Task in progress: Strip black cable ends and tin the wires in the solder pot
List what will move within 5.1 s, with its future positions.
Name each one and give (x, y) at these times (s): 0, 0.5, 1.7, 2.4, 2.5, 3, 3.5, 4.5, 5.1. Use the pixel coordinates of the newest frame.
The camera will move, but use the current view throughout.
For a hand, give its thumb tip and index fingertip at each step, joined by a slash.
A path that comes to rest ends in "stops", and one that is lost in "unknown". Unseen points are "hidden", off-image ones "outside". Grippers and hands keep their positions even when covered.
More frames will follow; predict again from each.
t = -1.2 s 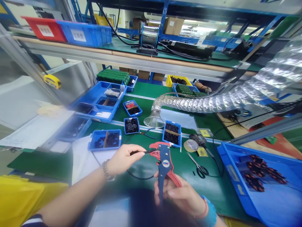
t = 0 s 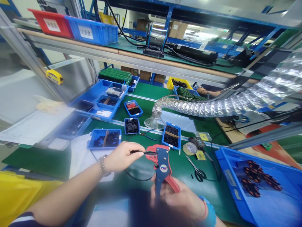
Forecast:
red and blue wire stripper: (163, 166) (164, 167) (163, 172) (160, 172) (160, 172) (162, 170) (175, 156) (180, 163) (175, 168)
black cable: (111, 161) (110, 160) (101, 156) (100, 156) (100, 156) (106, 162) (110, 167) (115, 163) (119, 162)
left hand: (143, 154)/(147, 155) (142, 154)/(146, 155) (141, 158)/(143, 162) (139, 158)/(140, 163) (139, 158)/(139, 163) (139, 155)/(142, 158) (152, 174)/(152, 180) (157, 161)/(158, 163) (152, 153)/(154, 154)
right hand: (170, 202)/(155, 182) (167, 202)/(155, 183) (165, 209)/(153, 189) (164, 211)/(150, 190) (163, 211)/(150, 191) (163, 205)/(154, 188) (162, 174)/(166, 169) (184, 172)/(183, 169) (182, 186)/(175, 192)

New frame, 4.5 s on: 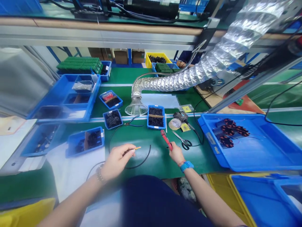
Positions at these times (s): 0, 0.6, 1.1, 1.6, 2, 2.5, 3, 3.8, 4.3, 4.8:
red and blue wire stripper: (167, 141) (149, 154) (148, 154) (147, 151) (152, 153) (148, 154) (147, 154) (163, 143) (170, 153) (159, 149)
black cable: (100, 163) (103, 161) (103, 162) (104, 158) (117, 162) (104, 159) (105, 159) (80, 155) stops
black cable: (110, 148) (110, 148) (110, 148) (110, 148) (110, 148) (110, 148) (110, 148) (110, 148) (116, 161) (109, 154)
left hand: (134, 151)/(138, 151) (126, 146)/(129, 145) (124, 147)/(128, 148) (126, 143)/(128, 142) (127, 143)/(128, 147) (124, 145)/(126, 146) (124, 144)/(126, 147) (103, 104)/(103, 105) (151, 156)/(150, 155) (134, 141)/(137, 141)
right hand: (171, 147)/(170, 145) (155, 172)/(150, 178) (152, 172)/(145, 173) (151, 168)/(148, 168) (157, 173)/(149, 173) (153, 173)/(144, 171) (152, 173)/(143, 169) (164, 162)/(157, 153) (169, 169)/(166, 159) (163, 164)/(156, 160)

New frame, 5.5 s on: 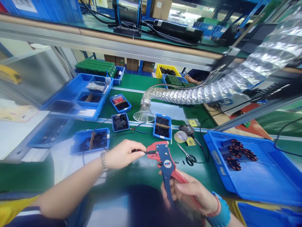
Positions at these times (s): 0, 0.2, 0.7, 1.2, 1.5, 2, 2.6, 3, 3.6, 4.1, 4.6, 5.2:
red and blue wire stripper: (167, 163) (167, 163) (166, 163) (165, 164) (164, 164) (165, 167) (167, 169) (166, 169) (165, 169) (188, 152) (205, 149) (177, 152)
black cable: (116, 156) (115, 156) (113, 156) (113, 157) (111, 158) (109, 161) (109, 164) (109, 163) (106, 167) (109, 168) (125, 167) (138, 164)
left hand: (144, 153)/(147, 156) (144, 153)/(146, 157) (143, 153)/(144, 157) (143, 153)/(143, 157) (143, 153)/(143, 157) (143, 153)/(144, 157) (144, 153)/(143, 158) (144, 154)/(145, 158) (144, 154)/(143, 158) (151, 162)/(153, 166) (156, 168)/(157, 173) (149, 159)/(151, 159)
right hand: (176, 186)/(162, 176) (176, 186)/(161, 176) (173, 186)/(159, 179) (172, 188)/(158, 179) (168, 184)/(158, 182) (172, 193)/(157, 181) (169, 189)/(157, 183) (174, 197)/(154, 183) (167, 192)/(156, 183) (171, 175)/(172, 161) (182, 157)/(186, 154) (174, 162)/(173, 159)

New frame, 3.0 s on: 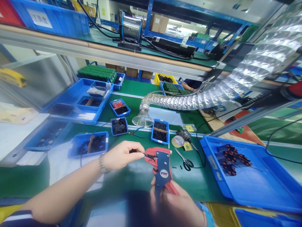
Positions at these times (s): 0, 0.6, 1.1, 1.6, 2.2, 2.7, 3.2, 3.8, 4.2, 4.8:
red and blue wire stripper: (163, 170) (162, 170) (183, 155) (200, 152) (175, 155) (164, 165) (164, 165) (170, 162) (177, 166) (176, 168)
black cable: (115, 158) (114, 159) (106, 165) (115, 169) (118, 166) (121, 162) (122, 162) (129, 173) (143, 171) (142, 166)
left hand: (143, 155)/(144, 159) (143, 156)/(142, 160) (149, 164)/(151, 168) (154, 171)/(155, 176) (147, 162)/(149, 162) (141, 156)/(144, 156) (141, 155)/(145, 157) (143, 150)/(145, 152) (151, 150)/(151, 152) (154, 151)/(155, 152)
right hand: (170, 196)/(152, 185) (164, 192)/(153, 184) (168, 176)/(169, 164) (178, 160)/(182, 157) (171, 165)/(170, 163) (170, 186)/(163, 186) (169, 186)/(163, 183) (175, 182)/(165, 178) (180, 191)/(169, 182) (181, 191)/(171, 186)

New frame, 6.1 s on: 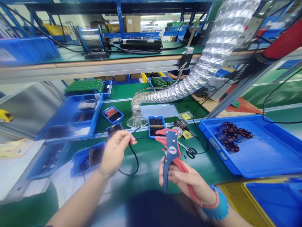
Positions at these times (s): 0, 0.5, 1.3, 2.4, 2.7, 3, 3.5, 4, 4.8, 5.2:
red and blue wire stripper: (172, 151) (155, 159) (152, 160) (125, 192) (132, 185) (154, 158) (149, 164) (148, 164) (144, 170) (146, 170)
black cable: (135, 173) (129, 174) (122, 181) (119, 174) (114, 169) (84, 190) (81, 181) (79, 184) (81, 182) (83, 181)
left hand: (129, 136)/(131, 136) (95, 128)/(98, 127) (85, 163)/(91, 154) (116, 164)/(122, 162) (109, 159)/(113, 158) (122, 156)/(126, 160) (127, 157)/(128, 163) (124, 159)/(125, 166) (119, 162)/(123, 167) (121, 162)/(125, 168)
right hand: (174, 173)/(164, 162) (161, 194)/(145, 173) (152, 185)/(144, 165) (129, 217)/(123, 210) (134, 213)/(126, 199) (156, 187)/(146, 166) (158, 198)/(144, 178) (155, 200)/(143, 181) (150, 206)/(137, 187) (151, 204)/(140, 188)

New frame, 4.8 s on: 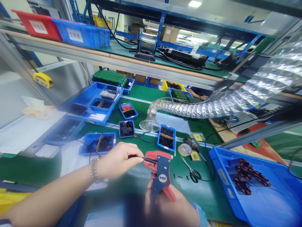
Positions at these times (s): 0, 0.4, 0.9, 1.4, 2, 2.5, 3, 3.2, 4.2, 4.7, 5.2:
red and blue wire stripper: (162, 175) (163, 175) (162, 176) (163, 176) (165, 174) (177, 154) (176, 161) (159, 163) (170, 158) (168, 168) (167, 170)
black cable: (106, 163) (108, 162) (108, 165) (107, 166) (109, 165) (120, 160) (127, 159) (125, 162) (127, 155) (128, 158) (128, 159)
left hand: (143, 158)/(144, 165) (144, 159)/(145, 165) (143, 158)/(144, 165) (143, 160)/(143, 166) (145, 157)/(145, 163) (157, 168)/(157, 171) (158, 168)/(156, 172) (158, 178)/(157, 182) (146, 151)/(149, 151) (144, 152)/(148, 153) (145, 154)/(149, 155)
right hand: (167, 212)/(150, 189) (168, 211)/(153, 191) (167, 216)/(151, 190) (164, 211)/(152, 193) (166, 210)/(158, 194) (165, 169)/(168, 167) (169, 176)/(169, 167) (162, 181)/(163, 172) (167, 170)/(165, 164) (171, 191)/(159, 182) (171, 197)/(158, 182)

